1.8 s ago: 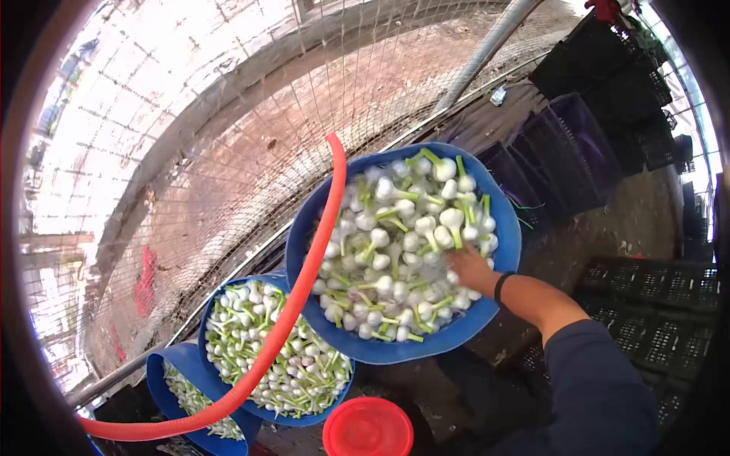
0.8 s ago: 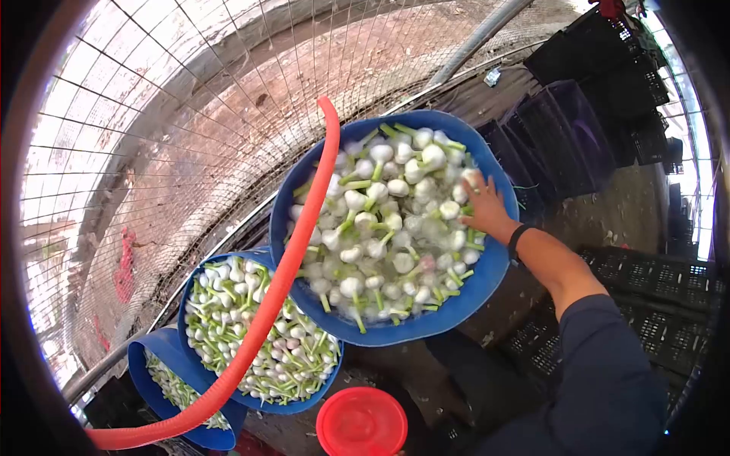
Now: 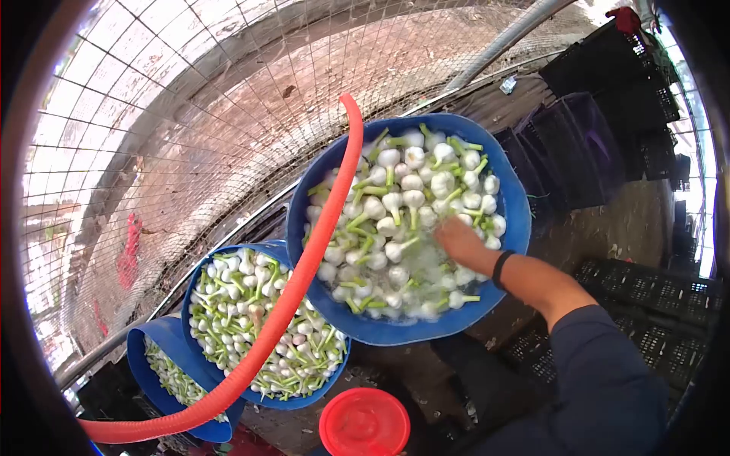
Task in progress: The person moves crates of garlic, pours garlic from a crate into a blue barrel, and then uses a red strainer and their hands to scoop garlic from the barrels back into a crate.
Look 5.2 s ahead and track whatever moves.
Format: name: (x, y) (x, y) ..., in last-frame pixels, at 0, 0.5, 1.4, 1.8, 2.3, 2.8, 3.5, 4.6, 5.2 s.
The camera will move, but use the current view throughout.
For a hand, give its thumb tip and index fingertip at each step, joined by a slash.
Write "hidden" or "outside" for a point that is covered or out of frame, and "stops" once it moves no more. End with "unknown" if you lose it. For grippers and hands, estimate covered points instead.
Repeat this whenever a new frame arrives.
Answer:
red plastic strainer: (365, 424) (368, 421) (373, 414) (372, 416) (366, 420) (362, 425) (353, 449) outside (295, 445)

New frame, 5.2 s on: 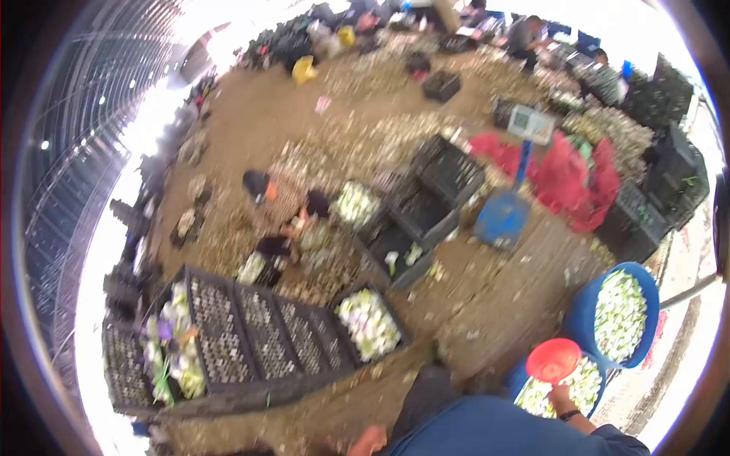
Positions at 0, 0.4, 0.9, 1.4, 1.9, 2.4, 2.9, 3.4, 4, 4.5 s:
red plastic strainer: (553, 361) (553, 366) (553, 373) (543, 360) (544, 338) (540, 330) (538, 323) (539, 353) (546, 368) (563, 400)

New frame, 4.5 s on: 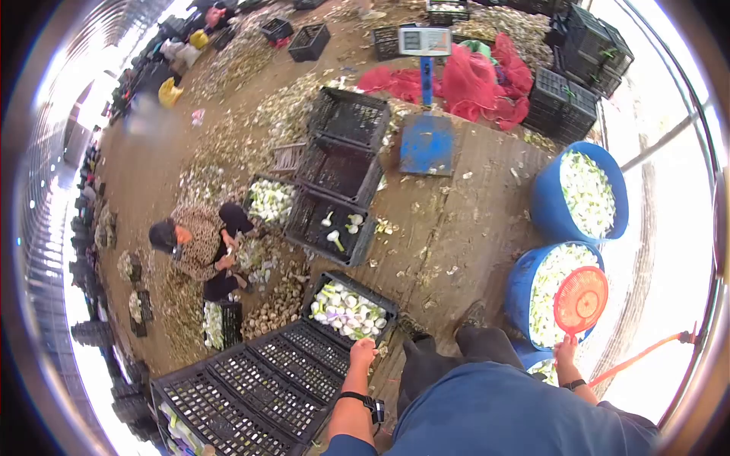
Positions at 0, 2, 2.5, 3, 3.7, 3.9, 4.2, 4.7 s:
red plastic strainer: (581, 300) hidden (580, 206) stops

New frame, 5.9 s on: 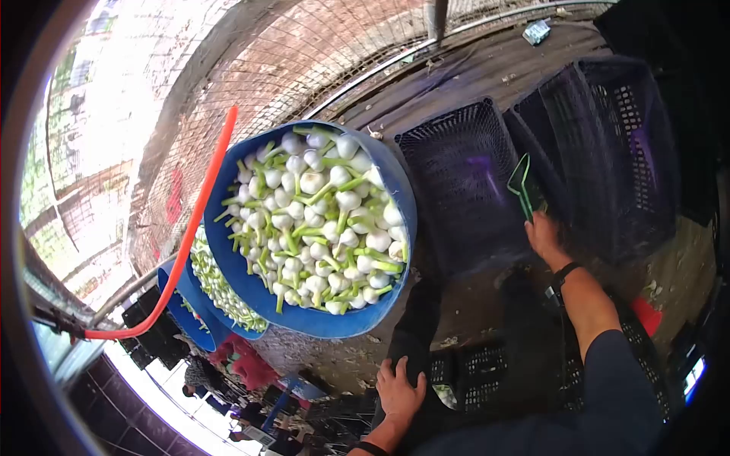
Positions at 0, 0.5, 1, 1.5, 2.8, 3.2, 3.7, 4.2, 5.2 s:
purple plastic crate: (465, 188) (495, 242) (518, 334) (456, 452) (270, 391) (275, 357) (287, 347) stops
green plastic string: (521, 186) (549, 225) (644, 405) hidden (269, 400) (260, 411) (253, 421) outside hidden
right hand: (528, 221)/(537, 217) (575, 277)/(581, 270) unknown

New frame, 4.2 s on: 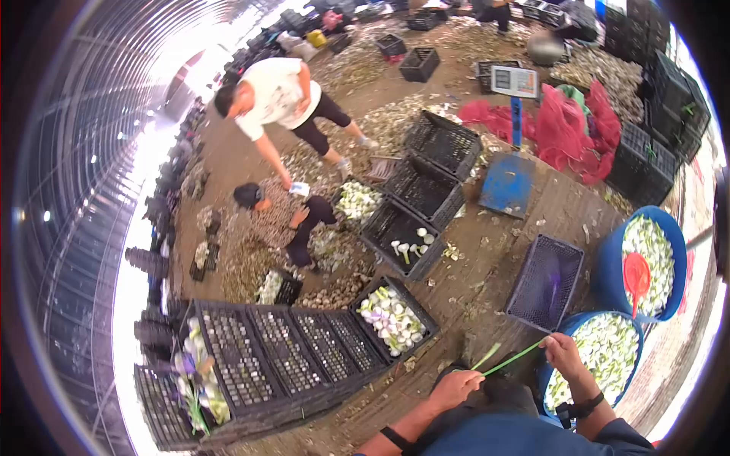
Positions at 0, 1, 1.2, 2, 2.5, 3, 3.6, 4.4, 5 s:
green plastic string: (510, 359) (235, 447) (145, 433) (188, 414) (188, 414) (188, 414) hidden hidden hidden
left hand: (481, 381)/(482, 382) outside/(229, 455) (158, 444)/(159, 441) (180, 420)/(175, 416) (296, 455)/(296, 450) (361, 437)/(364, 432) (397, 411)/(396, 407) (392, 399)/(395, 394) outside
right hand: (547, 340)/(541, 351) (371, 436)/(374, 436) (369, 437)/(372, 437) (436, 434)/(438, 437) (464, 430)/(463, 436) (478, 437)/(476, 439) (528, 422)/(524, 424) (494, 431)/(492, 432) (505, 430)/(503, 431)

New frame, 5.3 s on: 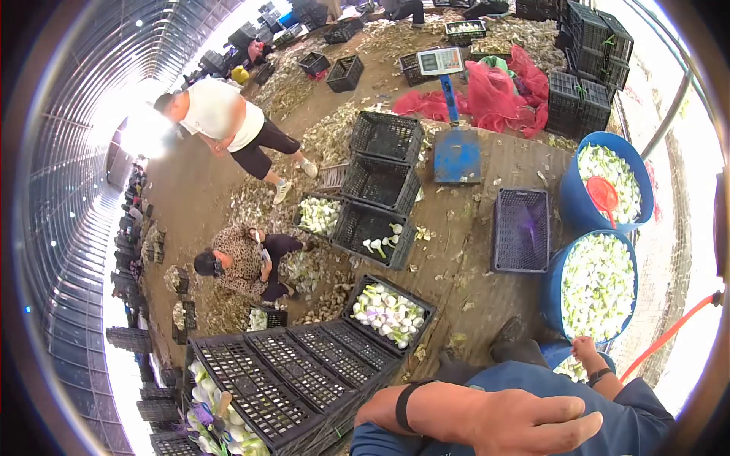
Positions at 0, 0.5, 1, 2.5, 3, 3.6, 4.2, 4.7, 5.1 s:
purple plastic crate: (521, 230) (521, 230) (521, 230) (521, 230) (521, 230) (520, 229) (522, 210) stops
left hand: outside (620, 427)/(642, 407) outside (435, 321)/(437, 323) (468, 319)/(465, 329) (496, 277)/(480, 273) (496, 290)/(481, 286) unknown
right hand: (573, 343)/(572, 344) (571, 346)/(569, 349) (555, 326)/(554, 331) (590, 303)/(587, 309) (555, 235)/(559, 233) (544, 240)/(542, 238) (583, 192)/(588, 186) unknown

